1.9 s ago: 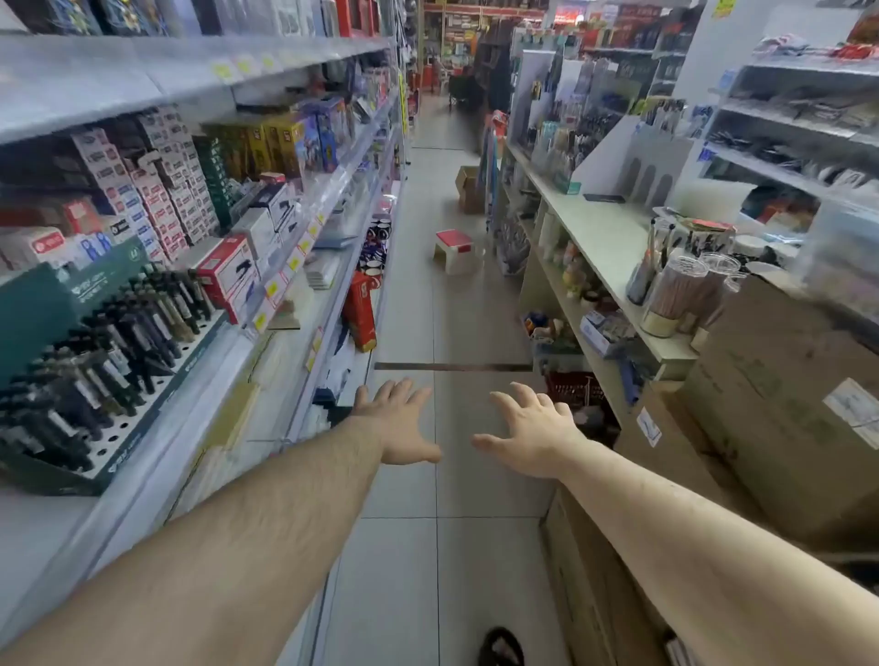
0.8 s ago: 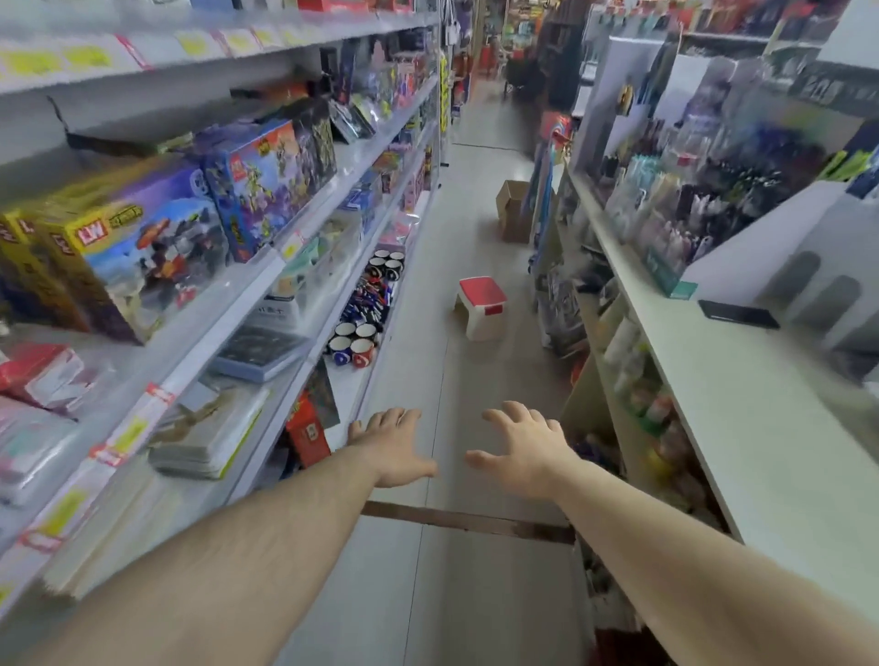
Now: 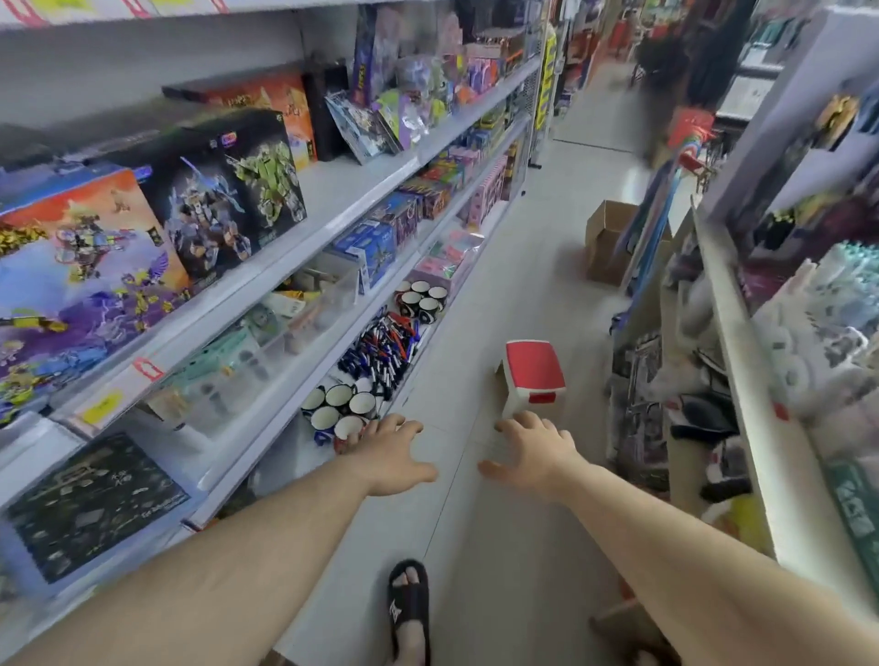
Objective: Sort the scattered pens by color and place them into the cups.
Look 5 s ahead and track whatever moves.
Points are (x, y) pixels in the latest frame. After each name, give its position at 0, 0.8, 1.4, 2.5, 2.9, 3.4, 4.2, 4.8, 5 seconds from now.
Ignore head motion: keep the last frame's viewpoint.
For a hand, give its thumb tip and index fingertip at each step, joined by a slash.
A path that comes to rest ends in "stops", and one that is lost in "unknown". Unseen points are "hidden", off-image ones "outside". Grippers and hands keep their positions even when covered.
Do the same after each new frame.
left hand: (435, 470)/(422, 422) (481, 275)/(467, 264) (469, 248)/(451, 244) (443, 282)/(426, 284) (413, 323)/(396, 324) (416, 323)/(396, 317) (406, 319)/(393, 316) (391, 329)/(373, 331) (405, 336)/(375, 334)
right hand: (478, 461)/(496, 423) (511, 263)/(514, 253) (490, 233)/(486, 226) (450, 268)/(431, 268) (421, 317)/(404, 317) (421, 312)/(408, 305) (420, 308)/(407, 306) (413, 311)/(402, 310) (419, 305)/(405, 305)

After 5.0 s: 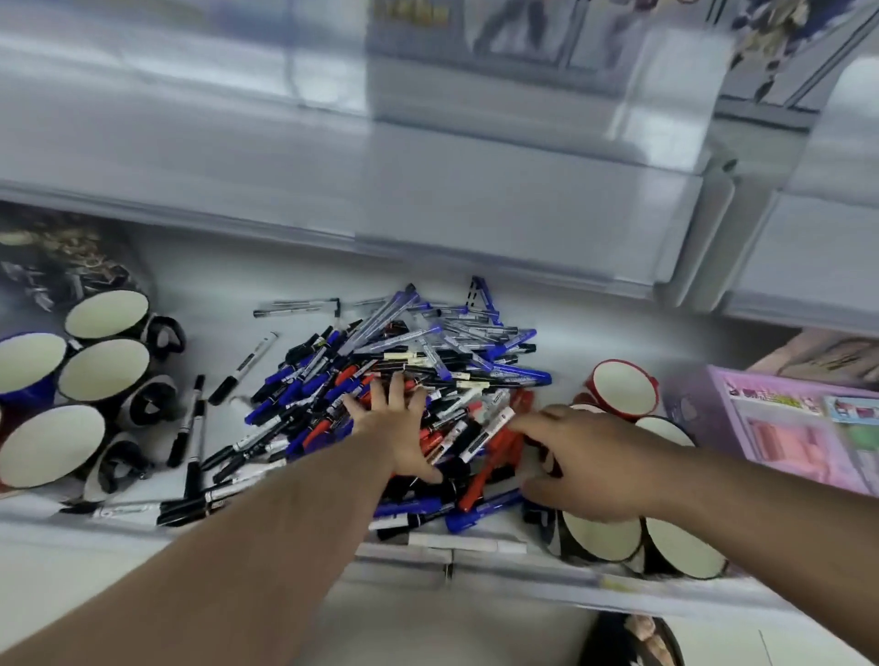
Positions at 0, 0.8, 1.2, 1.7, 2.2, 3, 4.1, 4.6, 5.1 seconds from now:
thin pen with red caps: hidden hidden hidden (416, 299) (362, 325) (375, 331) (447, 337) (528, 391) (574, 515)
thin pen with blue caps: hidden hidden hidden hidden (400, 460) (408, 465) (446, 490) (469, 513) (498, 540)
white marker with black cap: hidden hidden hidden (385, 306) (437, 417) (412, 384) (469, 388) (458, 433) (445, 490)
thick red marker: hidden hidden hidden (395, 410) (413, 439) hidden hidden (474, 469) (483, 500)
white marker with black cap: hidden hidden hidden hidden hidden (435, 416) (486, 397) hidden hidden
left hand: (442, 479)/(419, 387) (412, 445)/(426, 405) (406, 408)/(425, 369) (411, 348)/(407, 323) (424, 390)/(412, 367) (438, 395)/(433, 367) (496, 415)/(497, 392) (486, 486)/(477, 452) (476, 466)/(493, 409)
right hand: (511, 483)/(494, 424) (493, 482)/(492, 455) (500, 486)/(495, 460) (451, 410)/(462, 409) (470, 408)/(426, 430) (452, 421)/(413, 432) (480, 441)/(450, 429) (501, 379)/(464, 408) (534, 454)/(525, 485)

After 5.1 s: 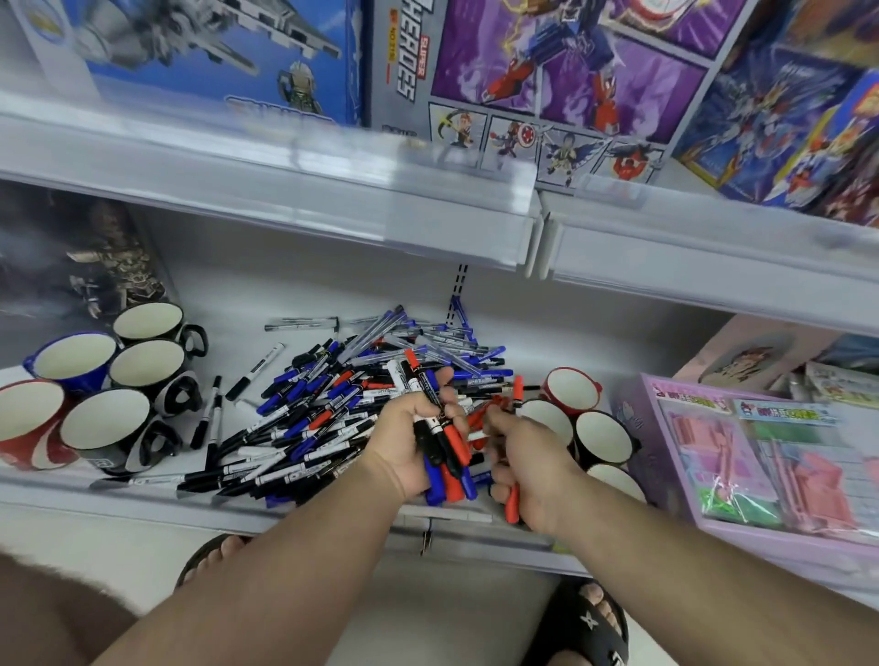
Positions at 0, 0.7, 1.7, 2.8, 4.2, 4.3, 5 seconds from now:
thin pen with red caps: (515, 453) (564, 463) hidden (562, 484) (563, 503) stops
thin pen with blue caps: (460, 467) (495, 475) (554, 478) (509, 494) (549, 356) (565, 338) (557, 359)
thin pen with blue caps: (433, 474) (468, 482) (534, 485) (483, 494) (490, 456) (491, 462) (512, 419)
white marker with black cap: (423, 433) (451, 408) (496, 441) (456, 439) (452, 403) (455, 401) (488, 404)
thick red marker: (450, 439) (484, 489) (536, 431) (501, 500) (497, 411) (498, 414) (490, 457)
left hand: (445, 415)/(458, 377) (495, 401)/(511, 397) (523, 406)/(556, 425) (494, 438)/(490, 410) (494, 387)/(485, 359) (497, 380)/(490, 363) (457, 359)/(474, 375)
right hand: (488, 412)/(481, 433) (517, 444)/(515, 455) (562, 411)/(571, 381) (587, 470)/(592, 479) (574, 403)/(572, 426) (595, 380)/(579, 390) (534, 429)/(556, 435)

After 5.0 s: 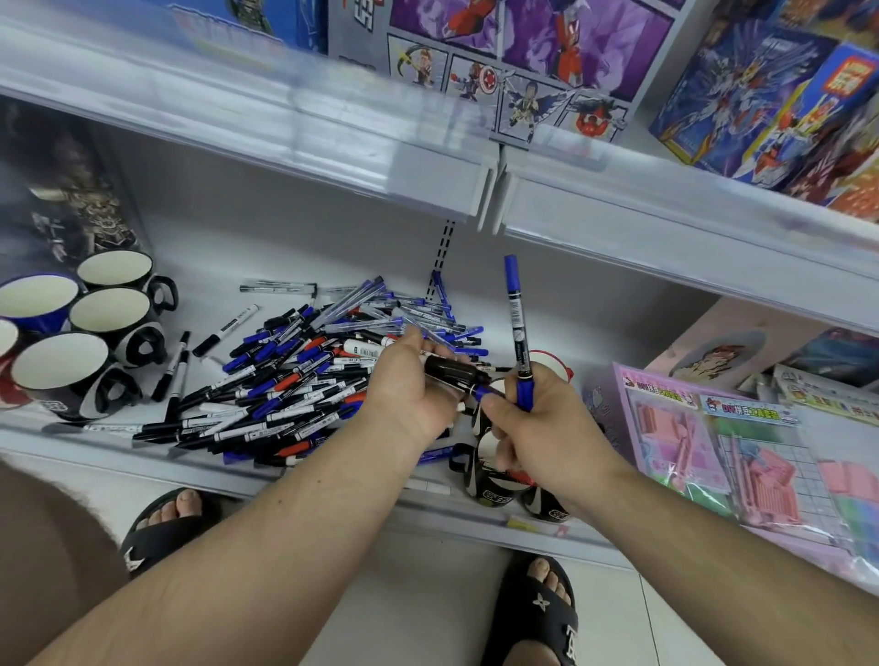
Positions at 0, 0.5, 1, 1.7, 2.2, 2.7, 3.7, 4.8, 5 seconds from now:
thin pen with blue caps: (518, 330) (557, 346) (497, 386) (538, 422) (518, 469) stops
thin pen with blue caps: (467, 386) (475, 389) (488, 390) (530, 427) (509, 477) stops
white marker with black cap: (446, 371) (400, 399) (440, 376) (397, 410) (414, 412) (442, 386) (606, 471) hidden hidden
thick red marker: (442, 423) (435, 451) (471, 458) (432, 448) (442, 423) (454, 359) (489, 452) (489, 410) (484, 414)
white marker with black cap: hidden hidden (457, 389) (416, 424) (431, 421) (460, 395) (470, 423) (446, 404) (448, 399)
left hand: (420, 324)/(434, 340) (415, 354)/(425, 382) (489, 369)/(492, 378) (434, 396)/(436, 379) (451, 403)/(462, 374) (481, 379)/(487, 337) (509, 424)/(520, 410) (459, 369)/(493, 371) (464, 364)/(494, 363)
right hand: (487, 396)/(508, 403) (527, 407)/(538, 412) (493, 430)/(491, 446) (572, 408)/(564, 423) (534, 430)/(541, 444) (456, 455)/(467, 394) (652, 478)/(636, 477) (515, 418)/(497, 440) (497, 417)/(484, 432)

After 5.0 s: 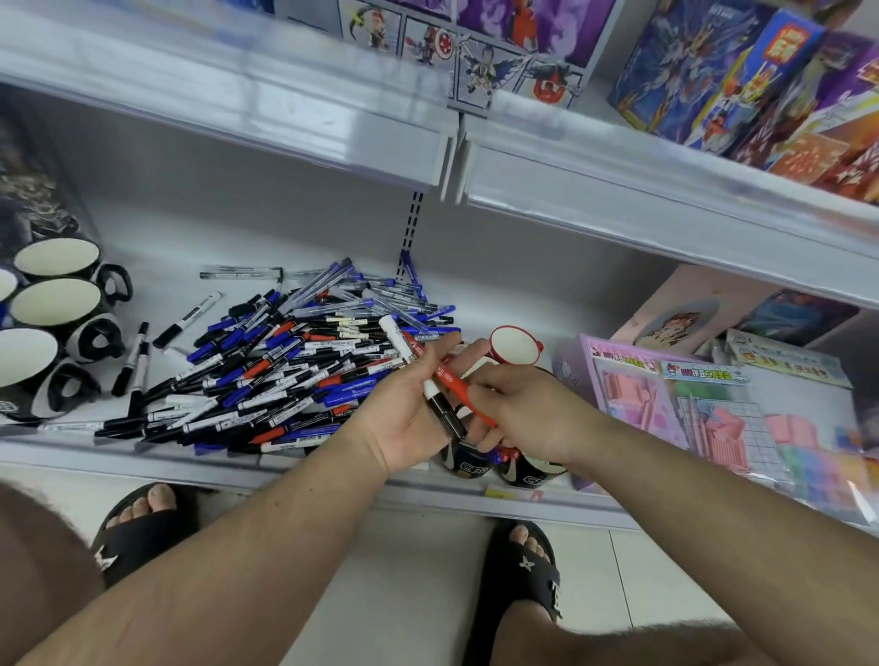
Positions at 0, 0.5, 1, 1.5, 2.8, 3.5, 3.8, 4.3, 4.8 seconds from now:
thick red marker: (457, 389) (443, 359) (466, 342) (468, 346) (508, 384) stops
white marker with black cap: (422, 376) (423, 360) (452, 359) (454, 358) hidden (502, 392) stops
left hand: (435, 339)/(464, 338) (449, 347)/(477, 346) (457, 344)/(469, 327) (463, 344)/(462, 342) (379, 419)/(379, 408) (305, 377)/(304, 372) (313, 374)/(311, 366) (315, 382)/(314, 372) (316, 382)/(315, 372)
right hand: (469, 388)/(457, 404) (452, 418)/(443, 403) (470, 403)/(457, 395) (483, 389)/(473, 394) (433, 370)/(437, 374) (370, 464)/(344, 363) (366, 462)/(333, 375) (371, 445)/(332, 388) (372, 440)/(349, 402)

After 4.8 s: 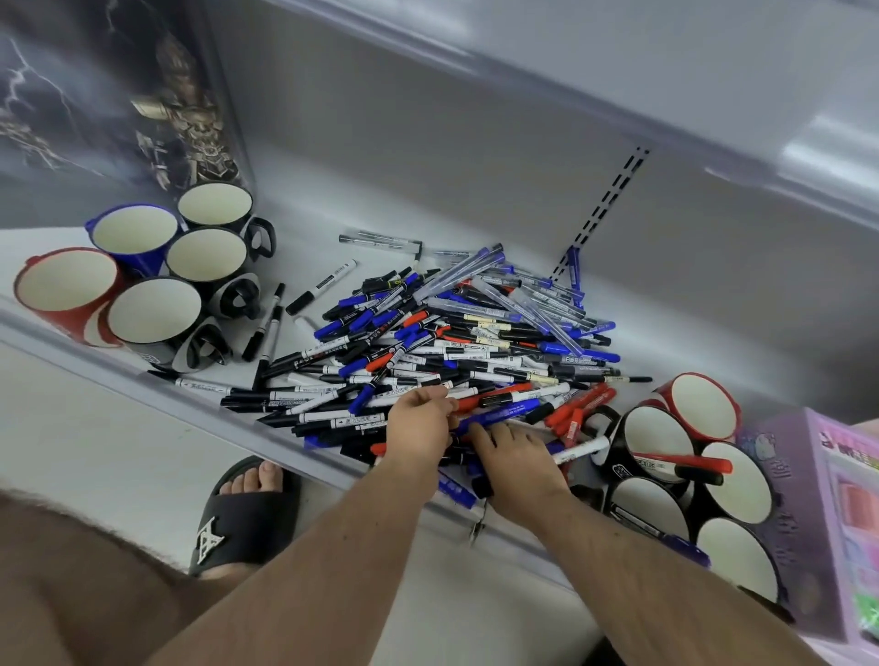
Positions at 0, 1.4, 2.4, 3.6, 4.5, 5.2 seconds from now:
white marker with black cap: hidden (596, 523) (851, 478) hidden (765, 511) hidden
thick blue marker: hidden (644, 352) (629, 423) (704, 526) (782, 496) hidden
thin dark pen with blue cap: hidden (600, 437) (596, 426) (669, 522) (603, 516) (556, 513)
left hand: (449, 405)/(449, 392) (641, 496)/(640, 494) (643, 489)/(657, 501) (651, 525)/(636, 524) (608, 518)/(614, 488) (531, 494)/(546, 481)
right hand: (492, 477)/(474, 424) (578, 354)/(592, 369) outside (737, 462)/(703, 474) (829, 486)/(808, 490) (692, 423)/(682, 420)

